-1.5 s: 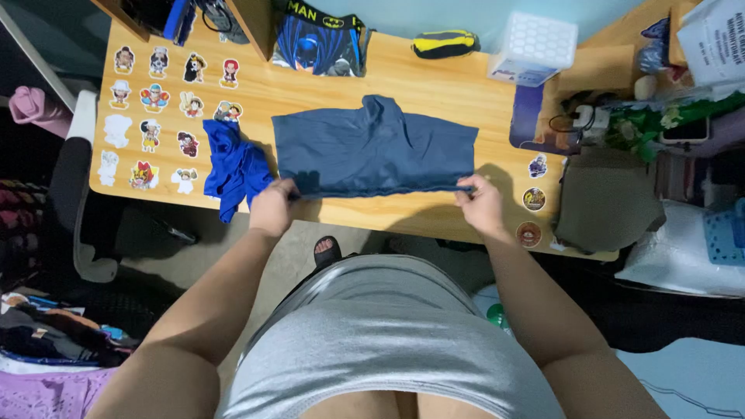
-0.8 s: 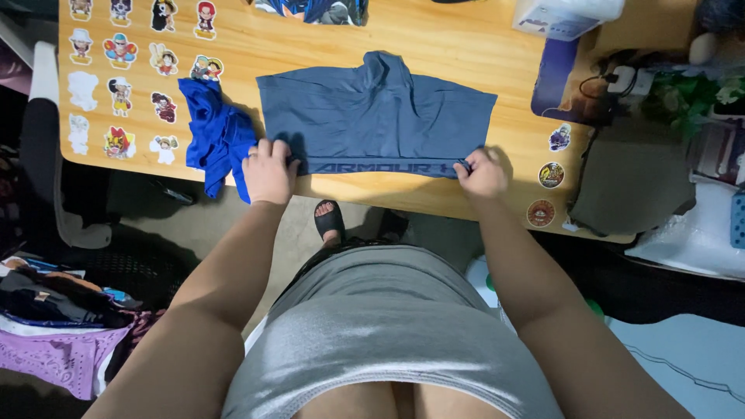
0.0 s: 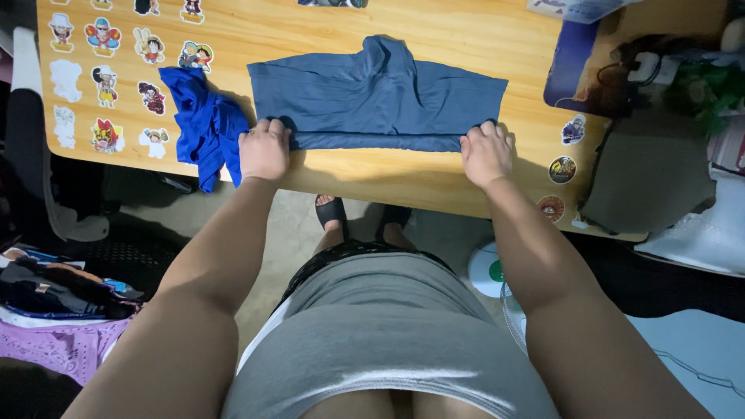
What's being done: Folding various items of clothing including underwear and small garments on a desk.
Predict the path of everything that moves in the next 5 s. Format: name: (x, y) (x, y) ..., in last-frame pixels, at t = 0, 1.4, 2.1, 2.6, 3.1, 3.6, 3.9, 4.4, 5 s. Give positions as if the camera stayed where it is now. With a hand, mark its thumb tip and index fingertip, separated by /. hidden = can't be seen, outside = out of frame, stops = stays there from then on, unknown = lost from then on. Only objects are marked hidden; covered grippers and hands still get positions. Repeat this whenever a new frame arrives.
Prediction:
slate gray-blue boxer briefs: (378, 100) (374, 96) (380, 102) (380, 100) (373, 107) (371, 129) (376, 159) (375, 141) (346, 125)
left hand: (289, 133)/(282, 134) (308, 137)/(315, 125) (317, 120)/(320, 109) (332, 127)/(325, 111) (333, 139)/(331, 123) (339, 118)/(328, 111) (323, 156)/(314, 137) (393, 183)/(398, 138) (395, 191)/(394, 153)
right hand: (462, 137)/(470, 140) (442, 142)/(435, 133) (441, 121)/(444, 121) (428, 123)/(434, 119) (411, 146)/(418, 124) (415, 115)/(430, 135) (419, 161)/(421, 159) (434, 147)/(423, 133) (372, 122)/(367, 112)

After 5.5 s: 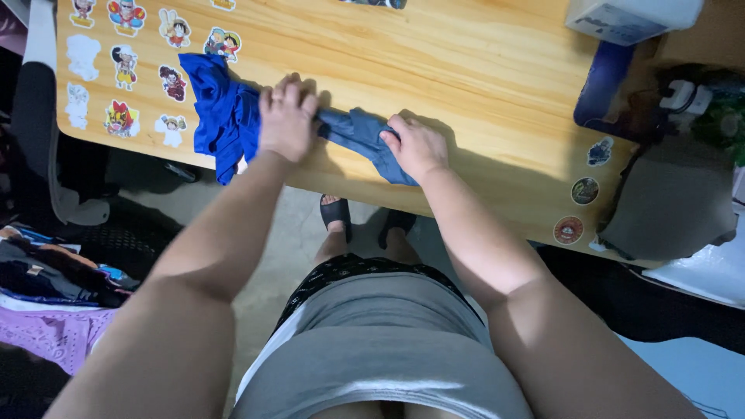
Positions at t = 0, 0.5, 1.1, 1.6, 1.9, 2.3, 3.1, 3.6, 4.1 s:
slate gray-blue boxer briefs: (363, 135) (399, 141) (406, 155) (394, 192) (397, 157) (378, 154) (413, 149) (381, 177) (352, 183)
left hand: (322, 124)/(315, 92) (405, 153)/(396, 127) (405, 182)/(415, 138) (380, 131)/(406, 168) (401, 156)/(407, 137) (368, 146)/(391, 132) (419, 187)/(402, 165) (373, 186)/(376, 157) (336, 176)/(329, 155)
right hand: (383, 132)/(393, 129) (388, 129)/(396, 123) (440, 136)/(442, 120) (417, 184)/(406, 167) (415, 156)/(408, 138) (412, 171)/(384, 184) (427, 155)/(437, 142) (384, 189)/(380, 169) (355, 197)/(370, 183)

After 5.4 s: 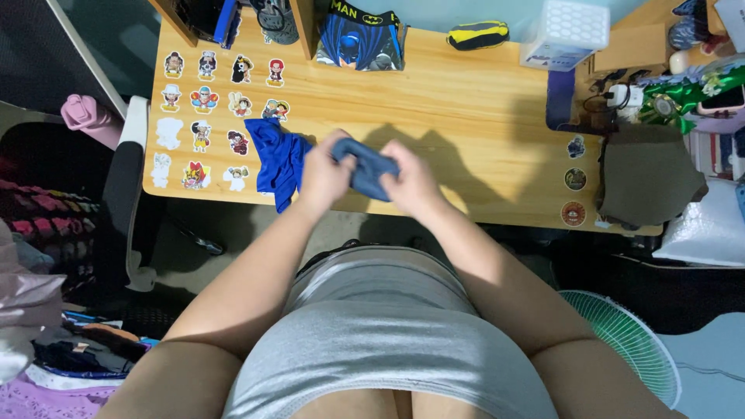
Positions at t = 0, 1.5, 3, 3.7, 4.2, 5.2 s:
slate gray-blue boxer briefs: (365, 166) (351, 167) (374, 159) (390, 142) (422, 113) (497, 29)
left hand: (353, 161)/(353, 145) (347, 167)/(335, 160) (355, 163)/(352, 156) (371, 152)/(359, 149) (379, 135)/(373, 135) (331, 191)/(307, 175)
right hand: (383, 177)/(379, 164) (372, 174)/(373, 169) (386, 169)/(394, 160) (394, 164)/(394, 149) (416, 158)/(410, 133) (460, 82)/(482, 45)

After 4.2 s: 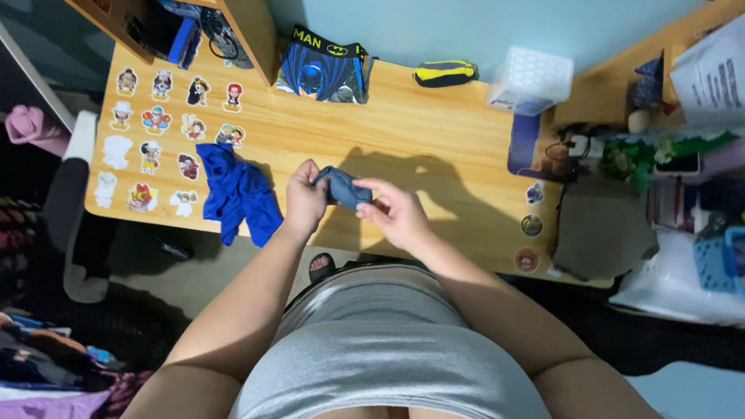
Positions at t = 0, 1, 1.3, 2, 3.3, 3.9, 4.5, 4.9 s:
slate gray-blue boxer briefs: (343, 189) (453, 85) (451, 93) (444, 96) stops
royal blue boxer briefs: (239, 193) (230, 191) (267, 188) (338, 199) (339, 172) (331, 166) (348, 183) (355, 197)
left hand: (331, 177)/(323, 178) (283, 224)/(259, 206) (332, 216)/(318, 189) (319, 202)/(320, 203) (333, 259)/(318, 236) (324, 225)/(318, 209) (341, 188)/(337, 167) (335, 193)/(334, 176)
right hand: (359, 210)/(355, 184) (424, 123)/(448, 88) (425, 124)/(452, 84) (353, 230)/(343, 190) (404, 184)/(402, 184) (394, 206)/(393, 206) (394, 143)/(389, 142) (368, 154)/(363, 150)

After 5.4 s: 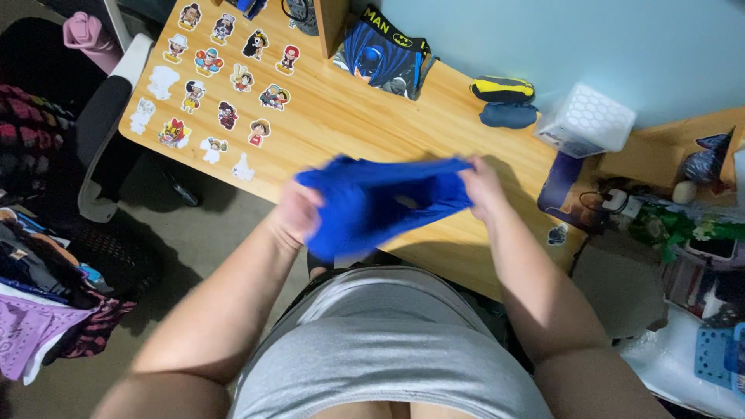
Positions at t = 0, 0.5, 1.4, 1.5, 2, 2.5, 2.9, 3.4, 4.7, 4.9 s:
royal blue boxer briefs: (372, 204) (356, 155) (394, 145) (376, 129) (375, 172) (384, 120) (417, 85) (385, 168) (383, 159) (382, 158)
left hand: (320, 165)/(335, 168) (280, 177)/(281, 160) (303, 163)/(286, 141) (276, 127)/(243, 118) (244, 96)/(231, 98) (293, 100)/(284, 85) (293, 83)/(300, 81) (316, 215)/(313, 204) (317, 203)/(312, 187) (312, 187)/(307, 178)
right hand: (449, 173)/(452, 165) (456, 205)/(461, 198) (488, 131)/(500, 130) (476, 144)/(504, 146) (446, 199)/(485, 189) (519, 106)/(529, 101) (566, 130)/(566, 125) (451, 229)/(453, 226) (450, 198)/(454, 198) (447, 188)/(455, 193)

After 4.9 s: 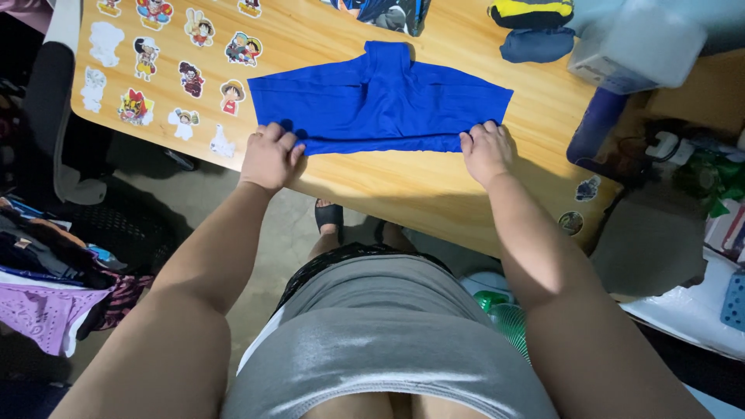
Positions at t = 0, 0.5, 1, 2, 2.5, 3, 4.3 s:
royal blue boxer briefs: (382, 105) (380, 107) (378, 103) (378, 105) (378, 102) (382, 118) (352, 149)
left hand: (302, 149)/(296, 139) (316, 166)/(315, 142) (305, 121)/(291, 112) (313, 120)/(301, 96) (347, 129)/(349, 110) (349, 139)/(351, 120) (376, 212)/(383, 162)
right hand: (462, 135)/(472, 139) (448, 155)/(443, 146) (446, 125)/(458, 126) (439, 131)/(444, 116) (420, 120)/(416, 112) (414, 140)/(416, 134) (425, 159)/(411, 158)

